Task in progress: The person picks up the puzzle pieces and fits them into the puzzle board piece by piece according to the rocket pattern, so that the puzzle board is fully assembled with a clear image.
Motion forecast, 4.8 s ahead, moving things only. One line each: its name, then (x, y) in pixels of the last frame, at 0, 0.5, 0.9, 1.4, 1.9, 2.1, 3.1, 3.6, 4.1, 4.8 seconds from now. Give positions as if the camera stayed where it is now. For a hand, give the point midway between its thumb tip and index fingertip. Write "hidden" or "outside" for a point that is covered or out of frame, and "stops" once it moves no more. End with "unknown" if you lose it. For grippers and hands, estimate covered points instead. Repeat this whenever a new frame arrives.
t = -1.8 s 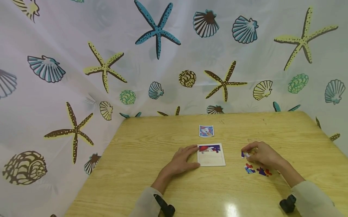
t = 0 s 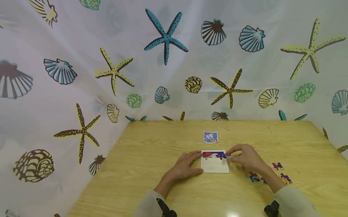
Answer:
purple and white puzzle piece: (228, 157) (220, 156) (214, 158) (209, 159) stops
right hand: (213, 152) (207, 153) (202, 154) (197, 155) (196, 156) (195, 156) (195, 156) (197, 154) (201, 149) (213, 149)

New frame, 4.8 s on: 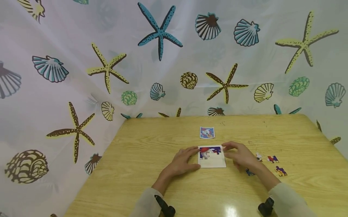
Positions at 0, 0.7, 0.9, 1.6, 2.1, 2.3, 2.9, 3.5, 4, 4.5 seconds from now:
white puzzle piece with black spot: (259, 157) (259, 157) (259, 157) (259, 157) (258, 158) (258, 158) (255, 158) (242, 153) (229, 150) (221, 151)
right hand: (209, 145) (223, 144) (228, 145) (238, 150) (239, 153) (239, 153) (236, 153) (225, 148) (213, 146) (207, 146)

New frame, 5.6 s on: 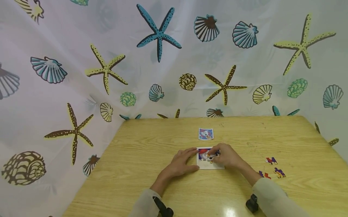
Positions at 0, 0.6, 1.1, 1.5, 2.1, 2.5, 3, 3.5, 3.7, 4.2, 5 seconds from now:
right hand: (198, 153) (197, 153) (197, 153) (197, 153) (198, 153) (198, 152) (201, 148) (212, 145) (218, 145) (230, 146) (245, 147)

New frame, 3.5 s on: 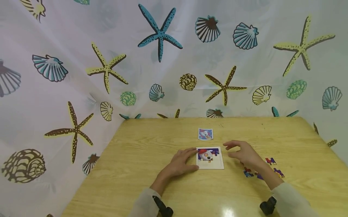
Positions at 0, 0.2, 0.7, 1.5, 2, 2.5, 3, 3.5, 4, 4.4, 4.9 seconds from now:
red and dark blue puzzle piece: (271, 161) (271, 161) (271, 161) (271, 161) (271, 161) (270, 160) (270, 160) (270, 158) (267, 158) (263, 157) (256, 154)
right hand: (212, 145) (218, 145) (230, 146) (245, 148) (250, 149) (251, 154) (251, 155) (250, 154) (248, 154) (246, 151) (239, 149)

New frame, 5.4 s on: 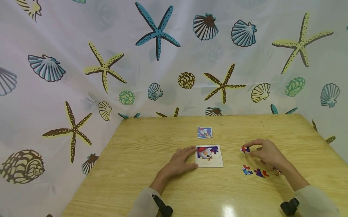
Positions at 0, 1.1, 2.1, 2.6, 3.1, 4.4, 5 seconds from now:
red and dark blue puzzle piece: (245, 149) (218, 154) stops
right hand: (230, 146) (206, 150) (202, 151) (202, 150) (204, 147) (229, 161) (229, 165)

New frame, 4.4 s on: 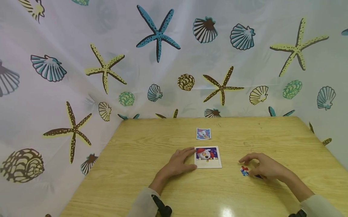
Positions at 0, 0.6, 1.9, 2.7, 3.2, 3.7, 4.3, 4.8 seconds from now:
light blue puzzle piece with red tab: (245, 171) (245, 171) (233, 162) (214, 161) (205, 163) (201, 163) stops
right hand: (228, 162) (228, 165) (218, 157) (201, 156) (193, 157) (189, 158) stops

